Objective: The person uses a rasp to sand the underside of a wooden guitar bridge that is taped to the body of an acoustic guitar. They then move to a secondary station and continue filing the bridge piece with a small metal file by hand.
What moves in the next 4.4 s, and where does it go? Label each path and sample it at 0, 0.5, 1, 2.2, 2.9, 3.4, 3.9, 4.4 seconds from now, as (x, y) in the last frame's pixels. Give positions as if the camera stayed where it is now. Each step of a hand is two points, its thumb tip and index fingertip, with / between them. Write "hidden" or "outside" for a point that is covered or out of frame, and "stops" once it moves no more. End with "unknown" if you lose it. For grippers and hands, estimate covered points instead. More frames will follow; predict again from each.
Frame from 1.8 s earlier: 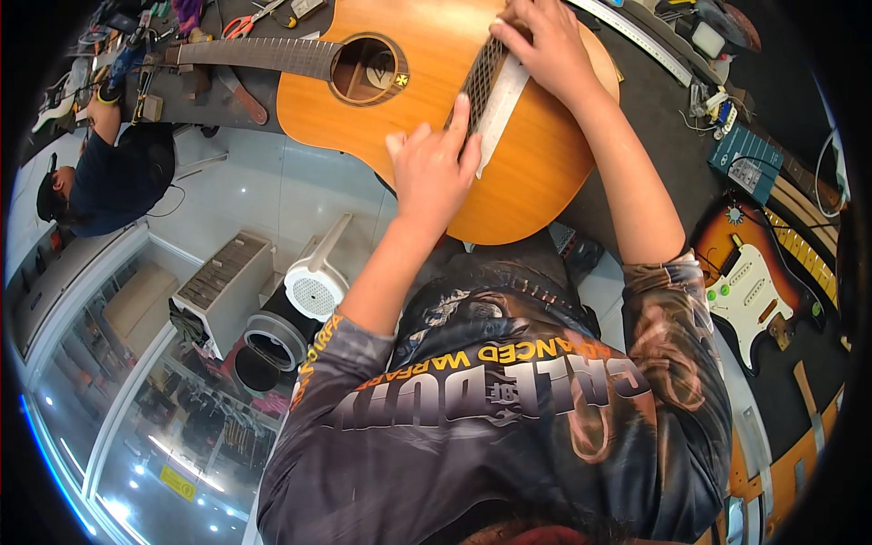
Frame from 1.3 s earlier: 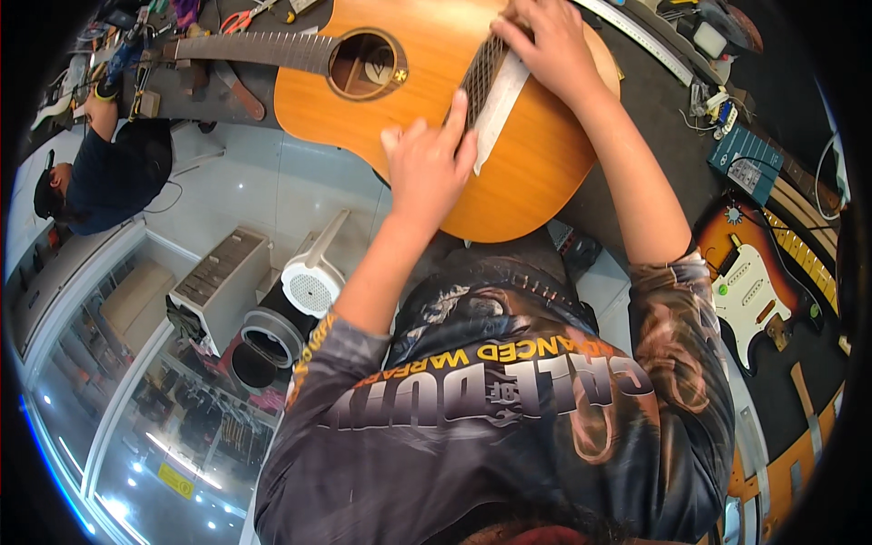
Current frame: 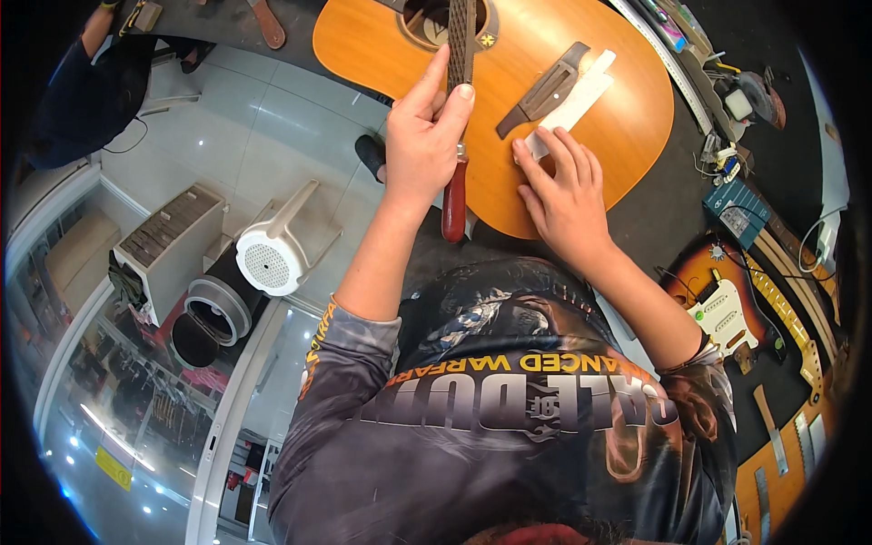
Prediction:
red-handled rasp: (458, 95) (544, 113) (591, 104) hidden outside outside (397, 432) (411, 492)
clear plastic drawer: hidden hidden hidden hidden hidden hidden (453, 355) (456, 373)
left hand: (467, 86)/(446, 48) (531, 127)/(529, 83) (532, 125)/(536, 84) (422, 42)/(478, 59) (584, 349)/(614, 309) (516, 335)/(506, 330) (397, 253)/(380, 251) (413, 345)/(397, 344)
right hand: (530, 186)/(520, 142) (586, 111)/(592, 85) (587, 42)/(602, 24) (534, 169)/(536, 137) (499, 350)/(518, 332) (487, 339)/(481, 316) (466, 362)/(468, 362) (454, 357)/(461, 352)

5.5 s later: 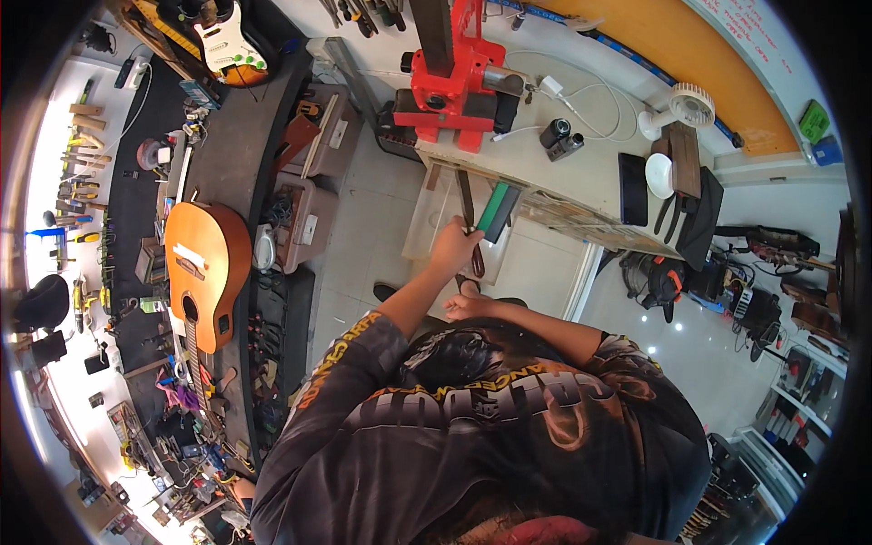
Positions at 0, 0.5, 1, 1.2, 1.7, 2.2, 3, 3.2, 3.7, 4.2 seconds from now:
red-handled rasp: (469, 218) (470, 189) (473, 220) stops
green and grey sanding block: (497, 211) (497, 211) (484, 191) (484, 196) (445, 222) stops
slim grey pointed file: hidden (509, 197) (511, 199) (508, 200) (490, 186) (488, 240) (420, 235) (430, 237) hidden hidden
small brown file: hidden hidden hidden hidden (500, 204) (500, 204) (500, 204) (500, 204) (507, 198) (473, 246)
left hand: (482, 226)/(465, 229) (493, 223)/(482, 203) (490, 218)/(490, 212) (490, 236)/(490, 232) (462, 266)/(462, 263) (470, 238)/(476, 243) (414, 219)/(429, 224) (424, 234)/(433, 220) (468, 226)/(462, 196) (464, 253)/(467, 242)
right hand: (447, 311)/(443, 303) (505, 233)/(502, 218) (515, 209)/(522, 201) (516, 208)/(521, 200) (499, 205)/(502, 202) (502, 261)/(504, 259) (468, 300)/(472, 299) (488, 260)/(489, 260) (517, 203)/(523, 201) (492, 257)/(496, 260)

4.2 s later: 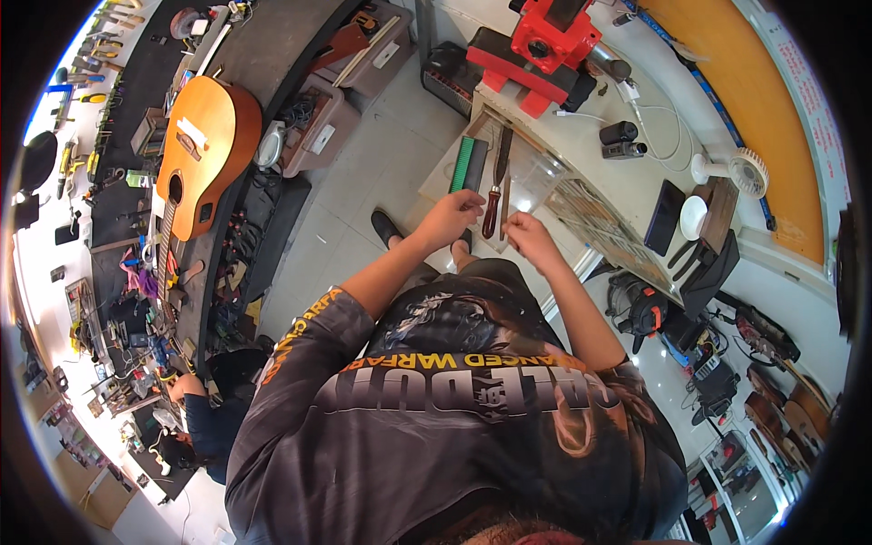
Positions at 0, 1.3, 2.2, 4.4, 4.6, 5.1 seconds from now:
clear plastic drawer: (489, 177) (481, 189) (508, 149) hidden hidden hidden
left hand: (476, 210)/(482, 201) (470, 243)/(471, 226) (403, 217)/(412, 209) (267, 165)/(274, 160) (267, 155)/(275, 145) (276, 144)/(286, 137)
right hand: (503, 224)/(505, 228) (486, 153)/(476, 130) (498, 208)/(499, 193) outside outside outside

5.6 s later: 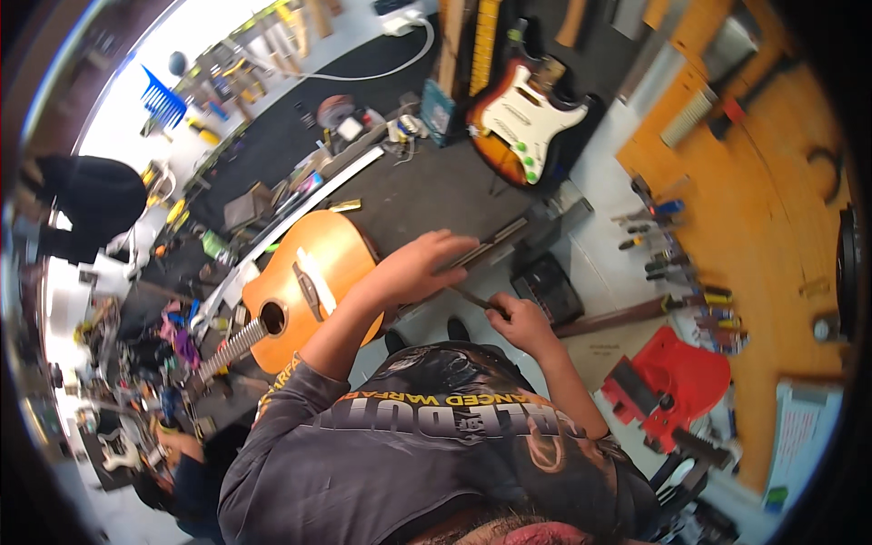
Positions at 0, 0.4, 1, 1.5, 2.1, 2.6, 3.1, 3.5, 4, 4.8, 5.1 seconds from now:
long flat metal file: (477, 300) (415, 285) (381, 294) (340, 301) (313, 284) (310, 279) (307, 273) (305, 268) (304, 265) (308, 273) (301, 270)
left hand: (460, 266)/(474, 239) (389, 299)/(399, 299) (365, 306)/(387, 301) (331, 303)/(342, 297) (321, 299)/(316, 297) (317, 290)/(309, 287) (316, 287)/(306, 282) (311, 280)/(303, 274) (311, 278)/(301, 269) (315, 288)/(305, 275) (313, 286)/(302, 273)
right hand: (488, 309)/(492, 303) (435, 258)/(432, 257) (393, 232)/(386, 228) (332, 243)/(324, 230) (319, 254)/(302, 252) (316, 255)/(304, 254) (315, 256)/(304, 255) (313, 256)/(301, 255) stops

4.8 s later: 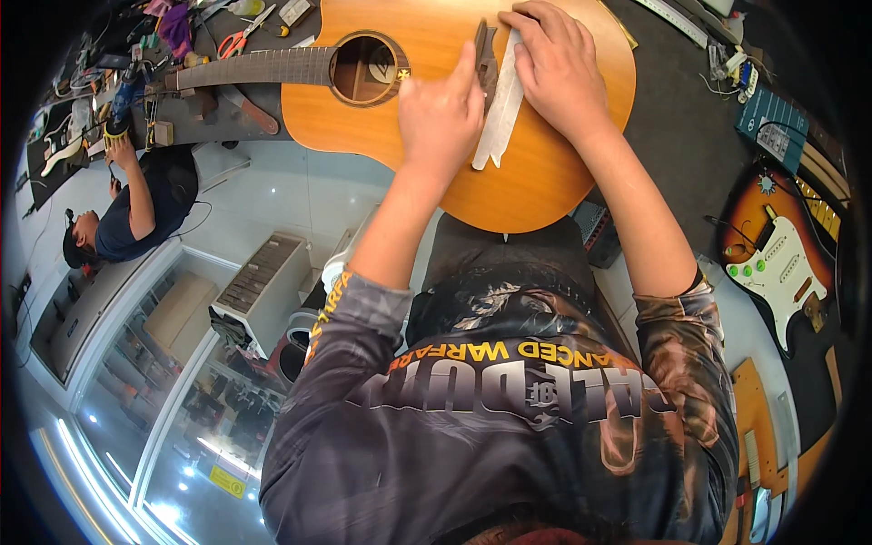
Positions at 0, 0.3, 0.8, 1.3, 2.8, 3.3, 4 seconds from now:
long flat metal file: (480, 45) (473, 31) (476, 69) (476, 55) (475, 44) (482, 54) (488, 43)
left hand: (470, 75)/(472, 45) (469, 68)/(469, 37) (465, 103)/(469, 72) (466, 88)/(470, 60) (468, 75)/(470, 48) (475, 85)/(477, 58) (483, 76)/(483, 48)

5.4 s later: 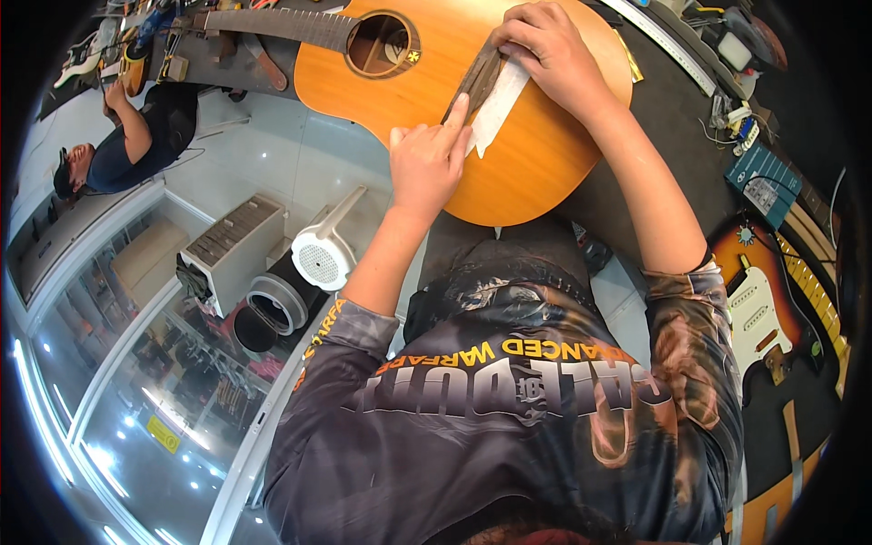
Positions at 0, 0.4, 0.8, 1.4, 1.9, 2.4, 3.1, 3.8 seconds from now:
long flat metal file: (477, 79) (481, 87) (488, 79) (485, 72) (477, 83) (480, 87) (491, 63) (484, 80)
left hand: (465, 128)/(465, 96) (475, 132)/(476, 102) (478, 126)/(478, 96) (470, 118)/(473, 86) (461, 128)/(464, 98) (465, 132)/(469, 102) (476, 112)/(483, 74) (475, 132)/(473, 97)
right hand: (510, 52)/(505, 44) (513, 56)/(510, 47) (516, 48)/(513, 38) (518, 39)/(517, 32) (512, 54)/(512, 45) (515, 56)/(513, 47) (521, 36)/(513, 18) (527, 110)/(505, 78)

